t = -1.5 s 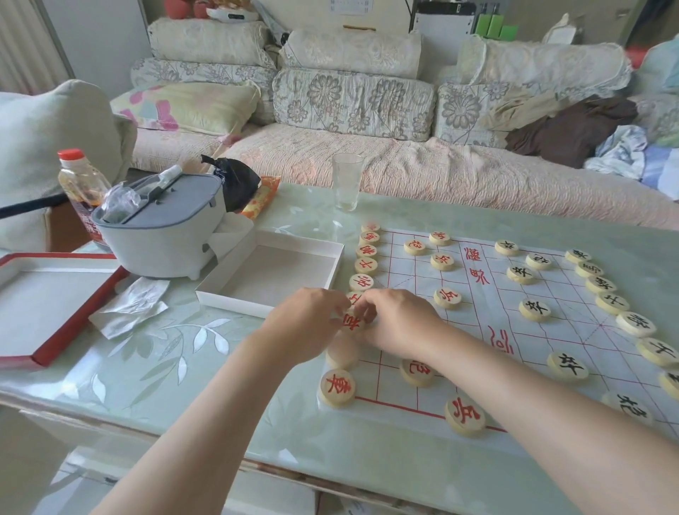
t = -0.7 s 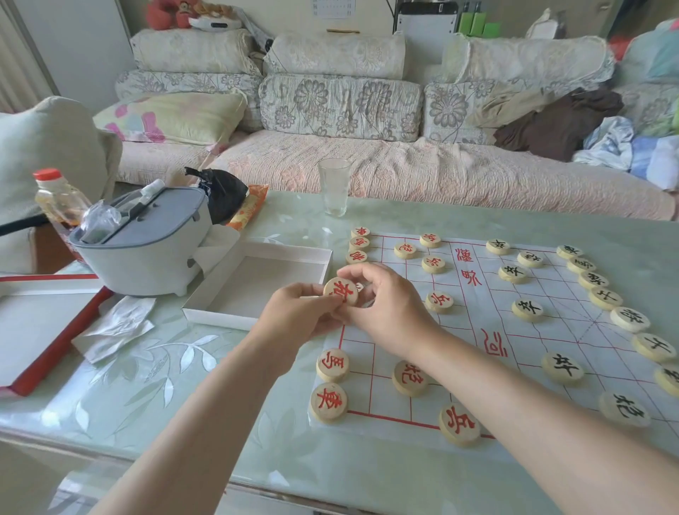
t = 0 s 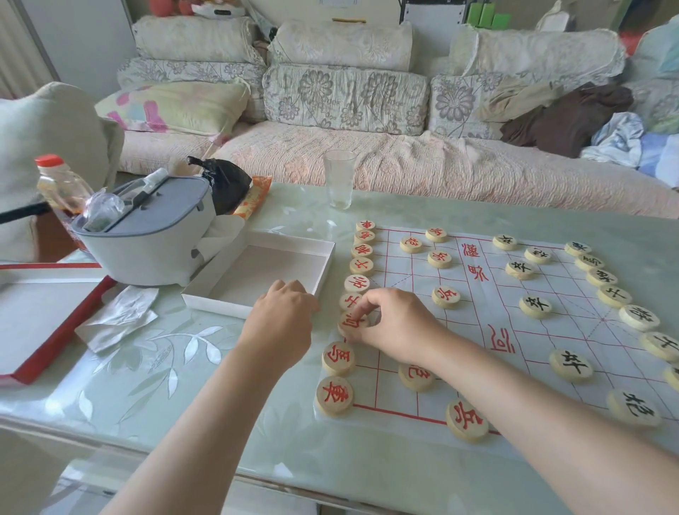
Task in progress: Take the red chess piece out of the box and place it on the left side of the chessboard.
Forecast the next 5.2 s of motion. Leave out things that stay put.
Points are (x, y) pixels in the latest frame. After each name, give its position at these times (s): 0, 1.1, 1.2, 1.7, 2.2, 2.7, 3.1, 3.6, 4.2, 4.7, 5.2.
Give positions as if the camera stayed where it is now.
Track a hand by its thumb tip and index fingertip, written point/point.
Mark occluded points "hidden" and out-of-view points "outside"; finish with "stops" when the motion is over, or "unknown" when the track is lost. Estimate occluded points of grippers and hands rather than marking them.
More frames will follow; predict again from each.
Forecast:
left hand: (306, 312)/(322, 302) (343, 335)/(340, 325) (337, 310)/(338, 305) (343, 294)/(358, 288) (340, 293)/(350, 294) (349, 274)/(363, 265) (349, 275)/(359, 271) (352, 257)/(360, 253) (350, 259)/(360, 255) (347, 232)/(354, 224) (355, 236)/(362, 236)
right hand: (343, 335)/(353, 321) (353, 319)/(353, 313) (364, 302)/(361, 297) (353, 308)/(360, 297) (358, 310)/(353, 300) (365, 283)/(362, 272) (360, 281)/(359, 273) (383, 261)/(366, 248) (367, 266)/(361, 252) (383, 251)/(377, 239) (366, 254)/(367, 240)

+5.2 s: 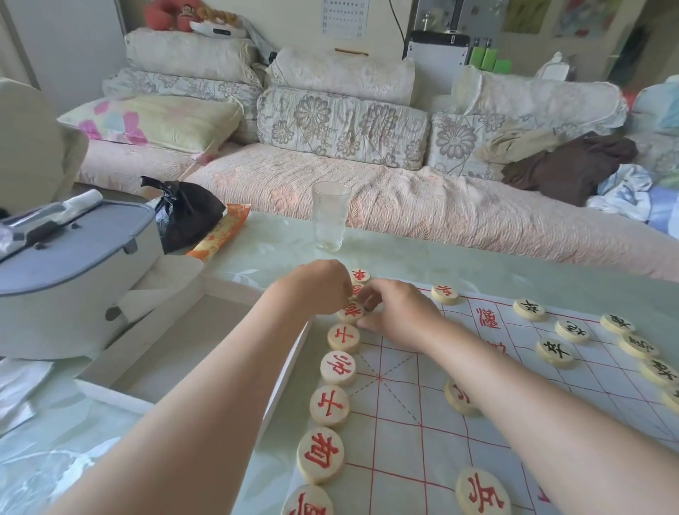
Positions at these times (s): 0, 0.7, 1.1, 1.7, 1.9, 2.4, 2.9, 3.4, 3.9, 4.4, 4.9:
red elephant chess piece: (351, 311) (371, 256) (362, 260) (357, 310) (351, 312) stops
red horse chess piece: (356, 292) (356, 292) (356, 292) (356, 292) (356, 292) (356, 292) (356, 291) (355, 286) (347, 290) (356, 265) (351, 269)
left hand: (344, 294)/(354, 293) (372, 247)/(367, 248) (367, 260)/(355, 262) (334, 304)/(342, 300) (335, 307)/(348, 306) (332, 306)/(345, 309) (333, 287)/(334, 279) (351, 275)/(351, 265) (328, 283)/(321, 272) (350, 252)/(343, 260) (343, 262)/(346, 269)
right hand: (357, 320)/(359, 300) (382, 256)/(374, 242) (351, 269)/(364, 244) (349, 313)/(356, 297) (345, 314)/(355, 299) (359, 315)/(354, 303) (362, 292)/(365, 284) (361, 276)/(363, 264) (357, 287)/(353, 284) (349, 271)/(345, 263) (351, 275)/(354, 256)

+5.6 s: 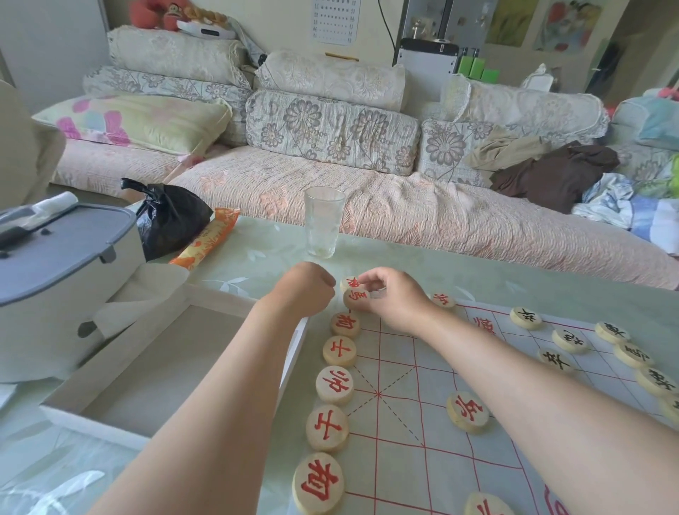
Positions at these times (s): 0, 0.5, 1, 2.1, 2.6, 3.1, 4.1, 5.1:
left hand: (327, 290)/(334, 283) (326, 296)/(343, 296) (323, 282)/(335, 268) (331, 282)/(348, 276) (382, 291)/(398, 282) (422, 316)/(422, 295) (421, 323)/(424, 294) (429, 329)/(441, 320)
right hand: (347, 299)/(356, 282) (346, 304)/(352, 298) (350, 277)/(365, 271) (355, 290)/(352, 283) (425, 288)/(411, 276) (459, 356)/(435, 316) (436, 303)/(436, 294) (465, 347)/(446, 323)

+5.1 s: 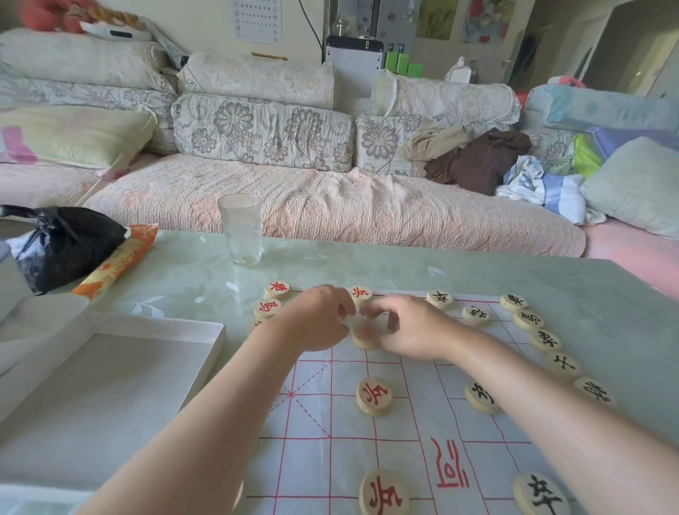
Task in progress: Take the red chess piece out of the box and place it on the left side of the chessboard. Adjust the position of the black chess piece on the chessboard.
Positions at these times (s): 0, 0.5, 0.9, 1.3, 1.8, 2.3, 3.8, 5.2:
red soldier chess piece: (375, 395) (375, 395) (375, 395) (376, 397) (369, 394) (372, 393) (382, 408) (382, 408)
black soldier chess piece: (541, 495) (541, 495) (541, 495) (541, 495) hidden hidden (548, 495) outside
left hand: (342, 324)/(354, 313) (346, 342)/(362, 323) (342, 332)/(351, 304) (352, 388)/(357, 353) (357, 410)/(367, 370) (372, 410)/(369, 375) (519, 510)/(511, 426) outside/(531, 462)
right hand: (377, 335)/(360, 316) (364, 340)/(362, 310) (376, 334)/(371, 307) (391, 396)/(373, 345) (365, 409)/(367, 371) (374, 412)/(380, 392) outside/(528, 446) outside/(578, 506)

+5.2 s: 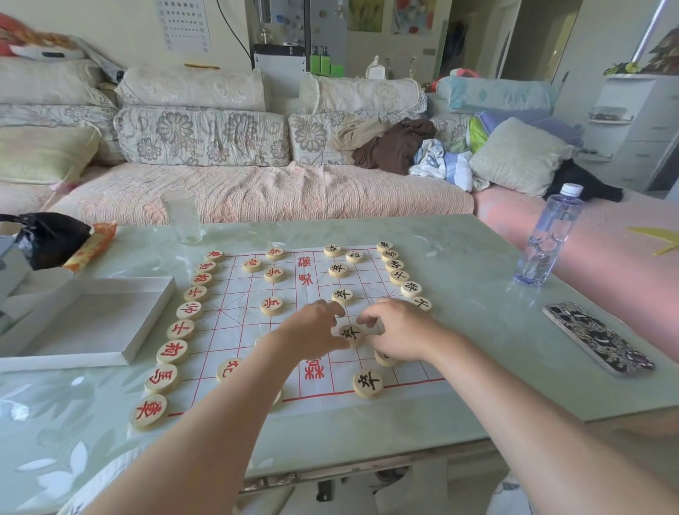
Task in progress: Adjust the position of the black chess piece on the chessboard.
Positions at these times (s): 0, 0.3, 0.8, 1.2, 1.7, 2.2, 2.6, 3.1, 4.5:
left hand: (351, 340)/(345, 313) (348, 365)/(348, 351) (357, 397)/(357, 368) (366, 393)/(360, 363) (354, 349)/(354, 330) (354, 352)/(353, 329) (353, 352)/(353, 330) (352, 353)/(353, 330) (339, 302)/(338, 281)
right hand: (371, 335)/(358, 324) (366, 386)/(363, 367) (359, 396)/(368, 381) (400, 338)/(389, 324) (393, 355)/(373, 338) (395, 350)/(371, 330) (383, 366)/(377, 337) (381, 364)/(378, 333) (341, 300)/(344, 293)

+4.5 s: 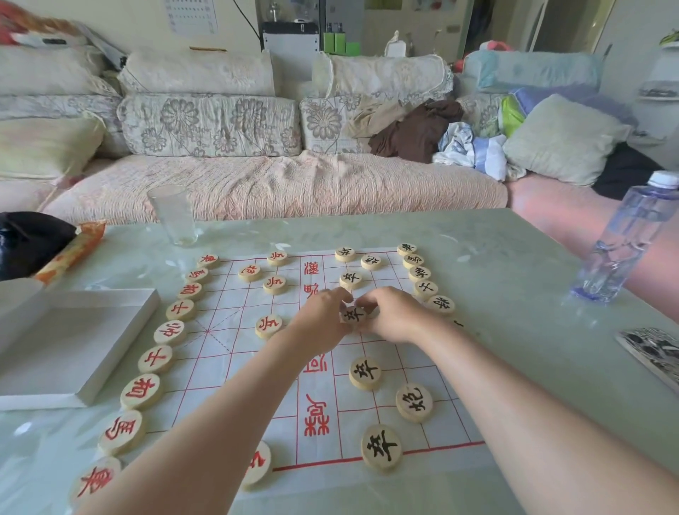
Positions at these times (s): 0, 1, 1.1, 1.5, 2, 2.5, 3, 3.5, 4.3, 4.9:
left hand: (351, 323)/(350, 296) (341, 284)/(343, 261) (341, 287)/(342, 261) (345, 284)/(343, 262) (329, 256)/(328, 241) (329, 253)/(333, 240) (330, 253)/(334, 237) (338, 255)/(334, 240) (360, 260)/(363, 252) (360, 248)/(363, 235)
right hand: (354, 323)/(357, 312) (346, 283)/(358, 270) (344, 282)/(356, 277) (348, 286)/(349, 277) (363, 249)/(355, 237) (354, 251)/(345, 234) (339, 252)/(344, 236) (347, 253)/(346, 240) (359, 267)/(364, 259) (392, 241)/(389, 228)

